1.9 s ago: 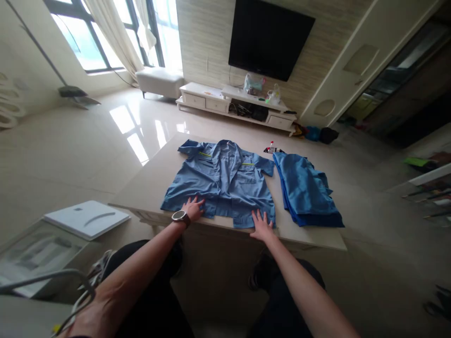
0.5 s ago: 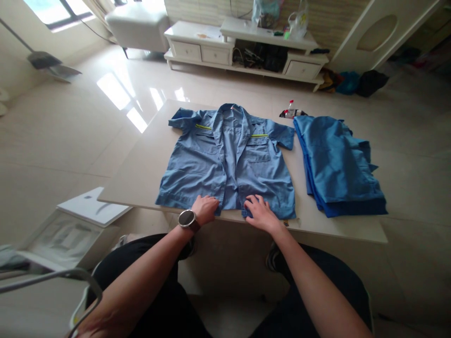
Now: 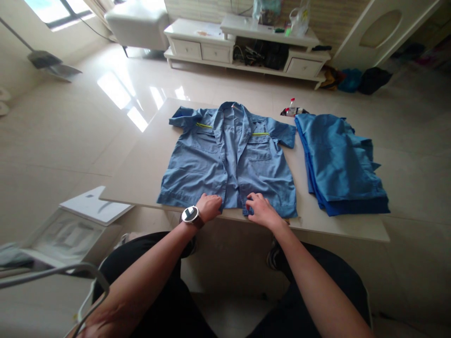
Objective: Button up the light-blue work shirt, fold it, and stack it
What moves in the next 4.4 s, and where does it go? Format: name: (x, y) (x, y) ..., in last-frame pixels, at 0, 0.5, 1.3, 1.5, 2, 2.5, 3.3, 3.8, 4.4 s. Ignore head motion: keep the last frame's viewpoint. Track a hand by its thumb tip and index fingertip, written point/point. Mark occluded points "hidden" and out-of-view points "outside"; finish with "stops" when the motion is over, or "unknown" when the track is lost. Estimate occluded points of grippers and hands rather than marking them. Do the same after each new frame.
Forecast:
left hand: (219, 212)/(219, 209) (228, 205)/(228, 207) (229, 208)/(230, 230) (226, 209)/(231, 226) (225, 213)/(231, 220) (215, 214)/(218, 218) (215, 210)/(214, 211) (229, 199)/(225, 208) (245, 197)/(243, 205)
right hand: (251, 214)/(248, 211) (250, 213)/(247, 210) (279, 180)/(279, 183) (272, 183)/(273, 186) (269, 183)/(269, 187) (264, 183)/(265, 186) (258, 183)/(260, 188) (288, 176)/(287, 182) (250, 189)/(253, 193)

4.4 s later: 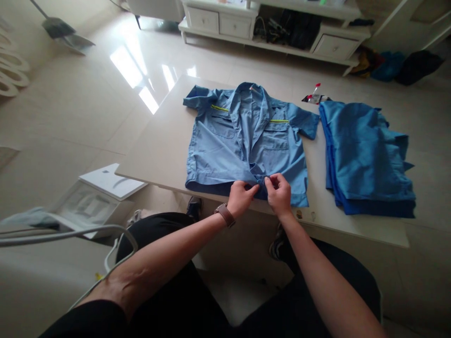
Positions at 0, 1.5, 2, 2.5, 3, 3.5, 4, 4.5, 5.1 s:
left hand: (260, 185)/(257, 193) (256, 182)/(250, 193) (253, 186)/(253, 193) (254, 181)/(251, 190) (255, 182)/(250, 189) (253, 182)/(248, 185) (256, 185)/(252, 182) (256, 185)/(253, 180) (257, 186)/(251, 187)
right hand: (266, 177)/(268, 183) (262, 177)/(259, 182) (255, 183)/(258, 183) (254, 187)/(253, 189) (253, 186)/(254, 189) (253, 185)/(254, 188) (258, 184)/(256, 187) (255, 182)/(257, 184) (259, 182)/(259, 186)

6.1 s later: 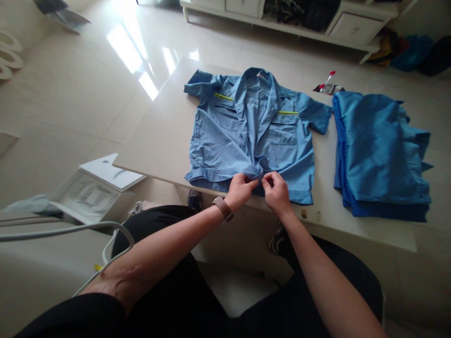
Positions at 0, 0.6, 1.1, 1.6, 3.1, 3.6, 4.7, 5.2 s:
light-blue work shirt: (253, 134) (253, 135) (252, 134) (252, 134) (252, 139) (254, 149) stops
left hand: (260, 181)/(255, 188) (260, 185)/(256, 181) (253, 183)/(251, 178) (253, 184)/(251, 180) (269, 220)/(254, 237) (247, 185)/(248, 183) (251, 183)/(255, 184) (254, 184)/(257, 185)

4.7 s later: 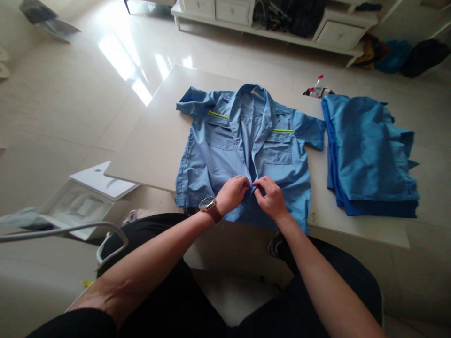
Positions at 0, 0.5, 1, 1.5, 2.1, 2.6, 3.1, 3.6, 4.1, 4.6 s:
left hand: (245, 187)/(250, 188) (248, 189)/(251, 189) (252, 186)/(251, 187) (252, 184)/(250, 185) (252, 184)/(250, 184) (253, 184)/(251, 186) (251, 183)/(247, 184) (251, 182)/(247, 182) (252, 182)/(244, 180) (251, 180)/(238, 179)

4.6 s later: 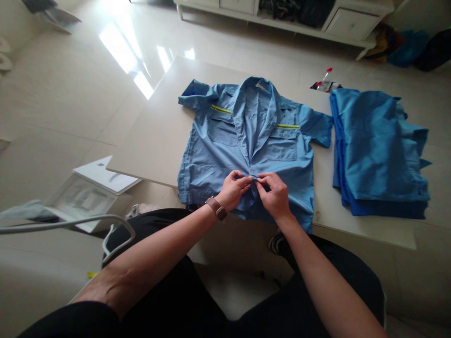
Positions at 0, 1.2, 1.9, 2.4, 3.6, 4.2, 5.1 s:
left hand: (254, 177)/(241, 175) (256, 183)/(252, 189) (253, 184)/(253, 188) (257, 182)/(251, 189) (258, 173)/(251, 184) (258, 174)/(253, 185) (261, 181)/(257, 186)

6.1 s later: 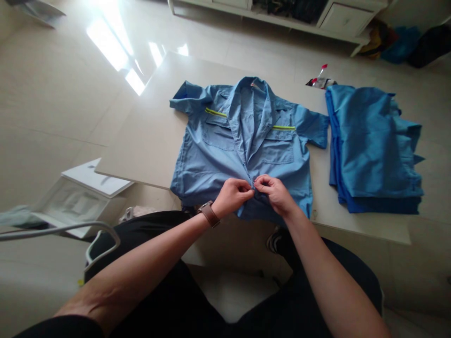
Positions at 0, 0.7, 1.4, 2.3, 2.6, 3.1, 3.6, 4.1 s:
left hand: (255, 192)/(249, 199) (249, 208)/(242, 212) (236, 184)/(241, 179) (246, 181)/(251, 178) (248, 182)/(254, 181) (248, 184)/(255, 180) (256, 183)/(251, 179) (253, 182)/(249, 175)
right hand: (252, 184)/(258, 188) (253, 182)/(254, 180) (248, 186)/(247, 188) (259, 184)/(262, 179) (258, 183)/(260, 181) (257, 184)/(256, 178) (258, 185)/(255, 182) (257, 182)/(256, 185)

